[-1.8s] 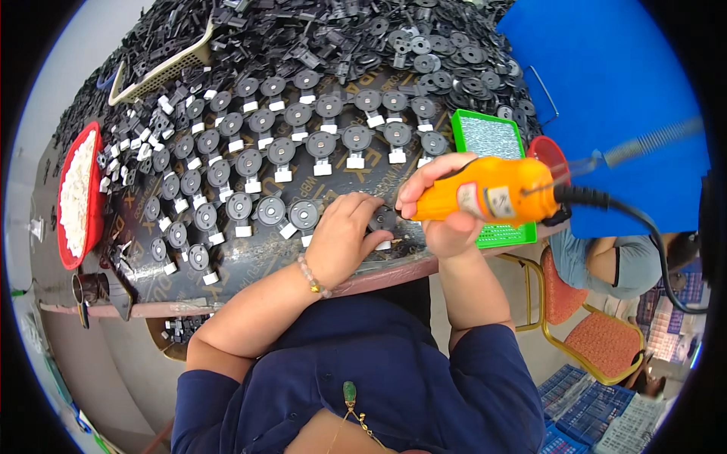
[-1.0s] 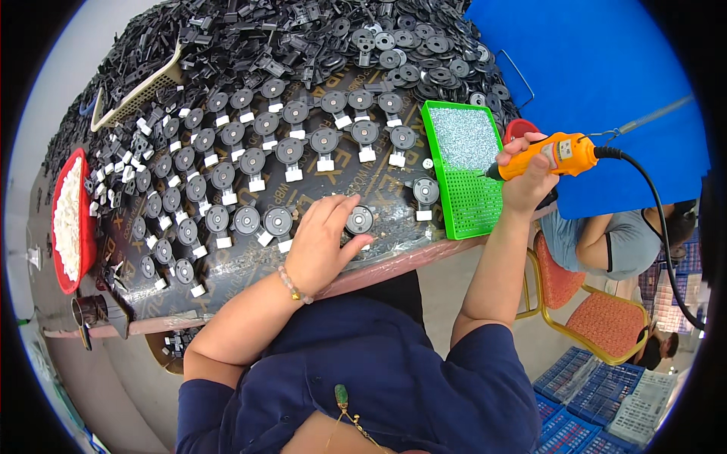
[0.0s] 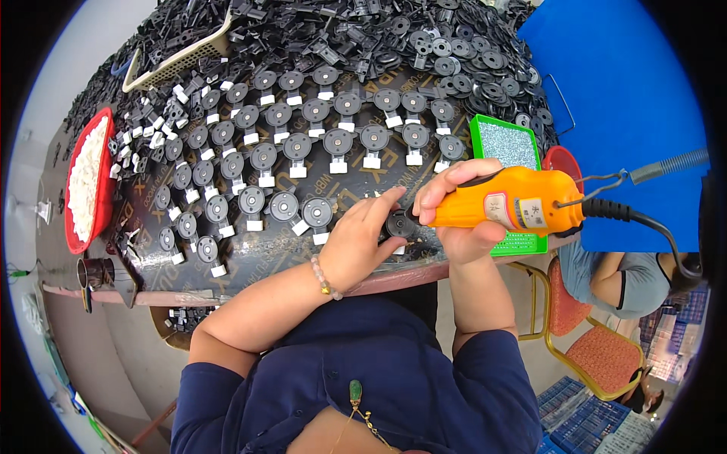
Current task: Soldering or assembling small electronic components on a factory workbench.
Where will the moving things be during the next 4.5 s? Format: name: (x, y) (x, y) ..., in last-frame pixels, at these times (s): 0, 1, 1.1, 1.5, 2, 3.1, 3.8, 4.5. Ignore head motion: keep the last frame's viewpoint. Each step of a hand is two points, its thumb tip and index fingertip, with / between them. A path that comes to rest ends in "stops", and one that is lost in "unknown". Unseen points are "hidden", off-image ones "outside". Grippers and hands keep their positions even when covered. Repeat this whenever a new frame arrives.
orange electric screwdriver: (505, 202) (585, 189) (585, 189) (592, 241) (506, 237) (548, 259) (557, 244) (548, 222)
black disc part with white tab: (400, 224) (399, 222) (398, 223) (400, 223) (403, 223) (337, 261) (122, 325) hidden
black disc part with white tab: (317, 212) (317, 212) (317, 212) (317, 212) (317, 212) (324, 229) (120, 311) hidden
black disc part with white tab: (284, 207) (284, 207) (284, 207) (284, 207) (284, 207) (289, 226) (119, 302) hidden
left hand: (399, 242)/(401, 189) (398, 240)/(404, 192) (397, 240)/(404, 192) (399, 239)/(406, 193) (399, 240)/(407, 193) (352, 271)/(345, 230) (120, 348)/(115, 306) (215, 269)/(198, 255)
right hand: (501, 245)/(452, 174) (585, 187)/(574, 164) (586, 189)/(573, 165) (601, 274)/(579, 193) (499, 285)/(454, 205) (564, 305)/(527, 218) (580, 280)/(544, 197) (581, 264)/(544, 175)

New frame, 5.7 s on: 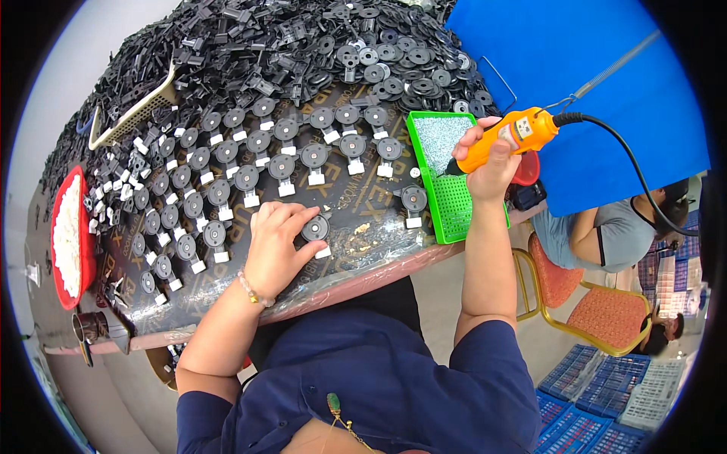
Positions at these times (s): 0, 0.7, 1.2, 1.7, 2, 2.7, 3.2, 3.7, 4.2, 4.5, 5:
orange electric screwdriver: (507, 140) (510, 185) (392, 179) (421, 164) (509, 137) (500, 140) (486, 188) (393, 184) (462, 168) (505, 136) (494, 136)
black disc part with white tab: (315, 228) (323, 230) (324, 230) (325, 231) (331, 230) stops
right hand: (505, 146)/(484, 121) (537, 221)/(479, 147) (383, 219)/(343, 170) (424, 197)/(369, 153) (508, 147)/(485, 119) (497, 146)/(479, 122) (505, 235)/(443, 157) (380, 227)/(341, 177) (477, 212)/(414, 148) (500, 141)/(481, 118) (489, 144)/(473, 119)

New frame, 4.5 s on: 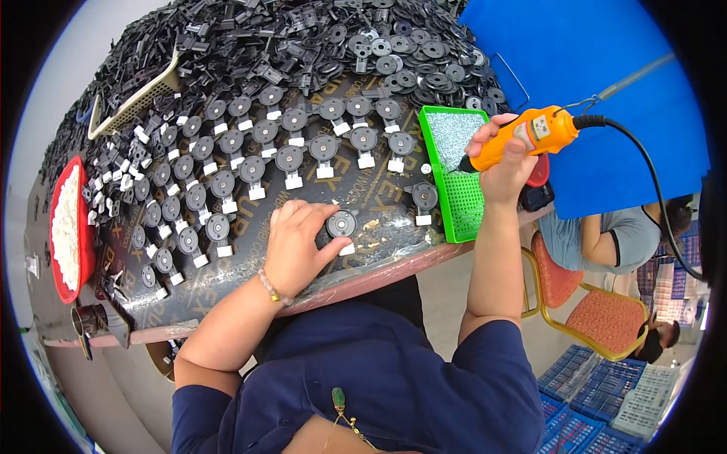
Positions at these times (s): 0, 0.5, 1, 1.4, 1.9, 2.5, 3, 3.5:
orange electric screwdriver: (524, 138) (512, 138) (467, 208) (425, 217) (461, 208) (522, 142) (517, 143) (534, 203)
black disc part with white tab: (340, 225) (340, 224) (342, 225) (342, 225) (358, 233) (379, 233) stops
black disc part with white tab: (289, 158) (289, 158) (289, 158) (289, 158) (289, 158) (309, 214) (317, 231) (330, 229)
left hand: (344, 243)/(335, 210) (344, 244)/(335, 210) (345, 243)/(336, 209) (346, 243)/(338, 210) (357, 254)/(345, 217) (329, 266)/(308, 217) (322, 246)/(313, 201) (336, 246)/(331, 211)
right hand: (519, 144)/(499, 118) (507, 146)/(490, 118) (478, 261)/(415, 178) (413, 259)/(366, 200) (480, 256)/(406, 191) (522, 156)/(496, 121) (511, 153)/(486, 124) (557, 263)/(502, 163)

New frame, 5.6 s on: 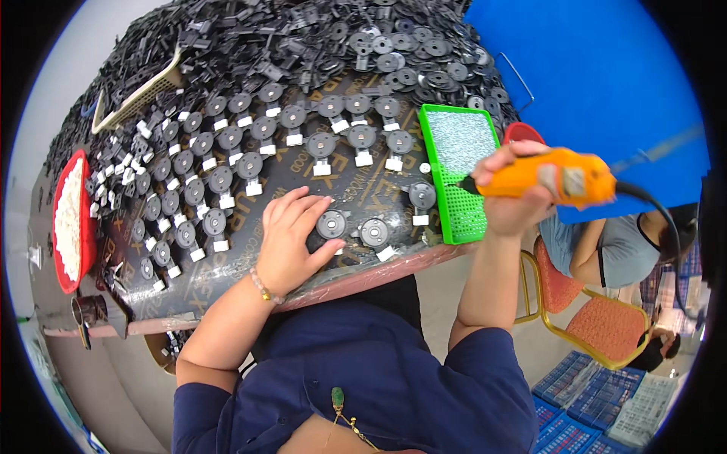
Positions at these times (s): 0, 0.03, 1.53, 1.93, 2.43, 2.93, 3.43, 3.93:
orange electric screwdriver: (543, 178) (546, 184) (382, 190) (530, 152) (515, 147) (520, 219) (406, 221) (512, 220)
right hand: (542, 195)/(510, 142) (549, 209)/(514, 145) (354, 234)/(329, 177) (525, 175)/(489, 127) (508, 160)/(485, 127) (537, 276)/(479, 171) (403, 265)/(355, 199) (531, 282)/(454, 190)

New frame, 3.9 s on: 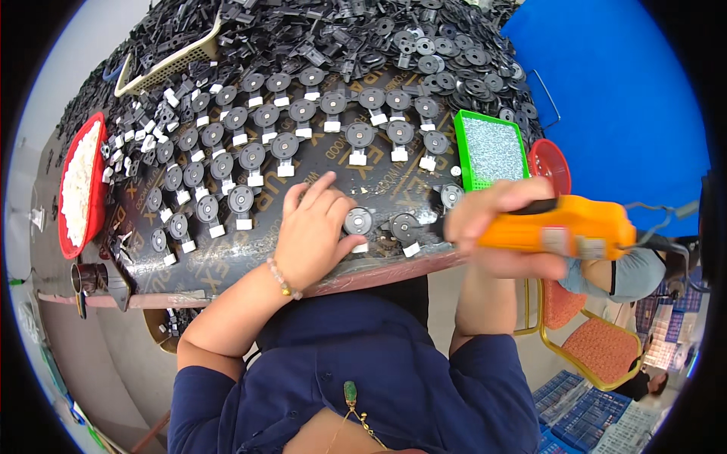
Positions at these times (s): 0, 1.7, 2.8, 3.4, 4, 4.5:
orange electric screwdriver: (551, 228) (555, 225) (534, 217) (544, 223) (511, 192) (499, 198)
black disc part with white tab: (357, 221) (302, 227) stops
black disc part with white tab: (451, 196) (405, 217) stops
left hand: (364, 246)/(364, 204) (404, 235)/(407, 202) (400, 221)/(407, 212) (407, 227)/(404, 218) (401, 236)/(405, 204) (401, 233)/(404, 205)
right hand: (560, 286)/(504, 194) (561, 272)/(525, 185) (547, 283)/(496, 190) (570, 279)/(525, 190) (526, 228)/(476, 166) (487, 228)/(452, 177)

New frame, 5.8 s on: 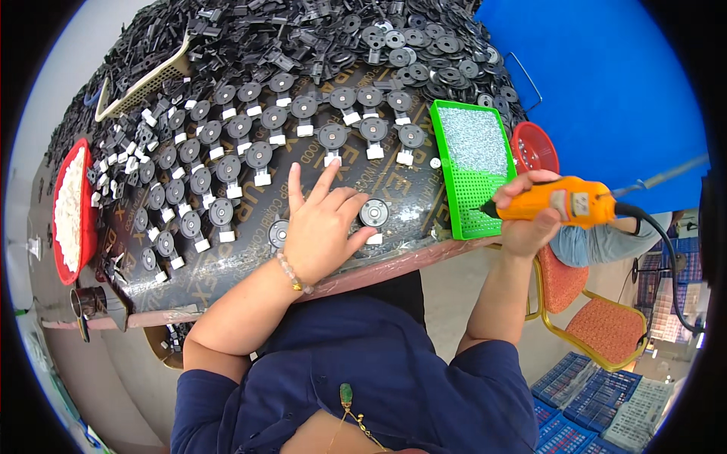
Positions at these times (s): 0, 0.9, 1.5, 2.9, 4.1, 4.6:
orange electric screwdriver: (553, 202) (450, 196) (553, 194) (478, 215) (530, 233) (527, 208)
black disc part with white tab: (281, 234) (281, 234) (281, 234) (281, 234) (290, 260) hidden
black disc part with white tab: (373, 213) (373, 215) (375, 214) (377, 215) (299, 274) hidden
left hand: (369, 232)/(364, 201) (370, 232)/(366, 204) (370, 230)/(366, 203) (374, 233)/(374, 202) (311, 296)/(294, 259) (207, 336)/(192, 323)
right hand: (560, 222)/(535, 172) (436, 237)/(400, 174) (550, 210)/(528, 165) (482, 262)/(429, 187) (553, 278)/(511, 192) (555, 237)/(513, 162)

